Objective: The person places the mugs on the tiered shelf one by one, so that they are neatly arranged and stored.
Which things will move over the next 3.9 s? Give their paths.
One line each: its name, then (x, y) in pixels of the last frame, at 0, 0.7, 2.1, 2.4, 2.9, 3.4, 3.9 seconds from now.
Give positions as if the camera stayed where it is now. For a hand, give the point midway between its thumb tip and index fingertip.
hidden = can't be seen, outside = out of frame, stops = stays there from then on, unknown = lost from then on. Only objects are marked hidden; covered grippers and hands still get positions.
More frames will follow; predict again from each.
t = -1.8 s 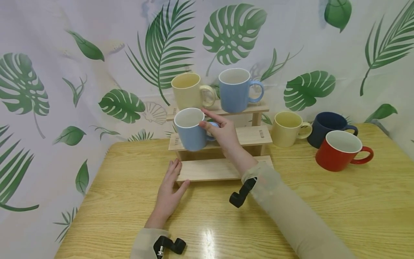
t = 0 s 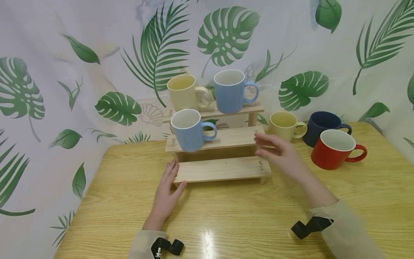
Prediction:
right hand: (258, 142) (295, 140) (353, 135) (352, 137) (344, 142) (342, 142) (343, 139)

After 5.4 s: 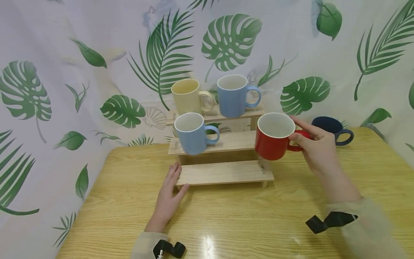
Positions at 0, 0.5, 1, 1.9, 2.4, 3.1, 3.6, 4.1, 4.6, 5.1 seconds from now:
red mug with white interior: (274, 137) (251, 131) (238, 131) stops
right hand: (290, 125) (267, 120) (253, 120) (251, 118) (251, 119) (251, 119) (268, 122) (289, 125) stops

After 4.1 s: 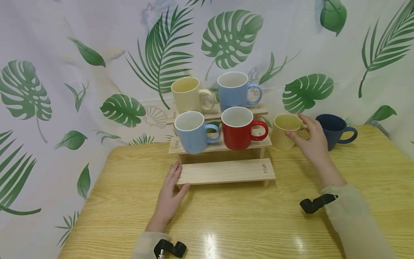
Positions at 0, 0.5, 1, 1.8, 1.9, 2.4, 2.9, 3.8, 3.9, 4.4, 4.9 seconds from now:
pale yellow mug: (285, 132) (285, 132) (284, 133) (283, 136) (283, 136) (283, 140) (286, 149) (296, 158) (295, 159) (274, 166) (233, 172)
right hand: (291, 123) (290, 124) (290, 125) (290, 128) (290, 128) (291, 131) (294, 140) (306, 145) (306, 146) (286, 151) (248, 158)

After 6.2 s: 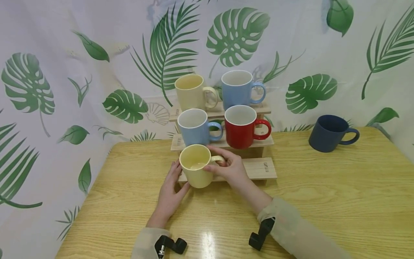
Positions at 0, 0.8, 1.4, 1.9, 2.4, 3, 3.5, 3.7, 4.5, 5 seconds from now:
navy blue mug: (329, 133) (329, 133) (329, 133) (329, 133) (329, 133) (329, 133) (329, 133) (329, 134) (325, 136) (318, 144)
right hand: (212, 153) (213, 153) (226, 157) (263, 166) (314, 143) (337, 124) (340, 125) (339, 126) (333, 129) (326, 137)

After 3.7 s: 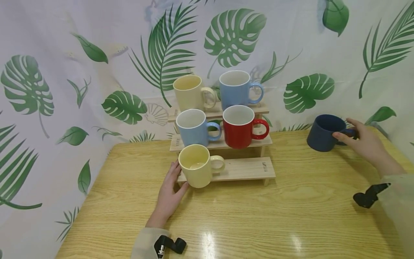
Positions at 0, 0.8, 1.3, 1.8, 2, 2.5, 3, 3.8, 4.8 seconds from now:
navy blue mug: (326, 133) (322, 135) (316, 143) (306, 154) (303, 156) (300, 158) (286, 163) (255, 166) hidden
right hand: (337, 126) (330, 128) (324, 136) (315, 144) (314, 146) (312, 149) (298, 152) (267, 155) unknown

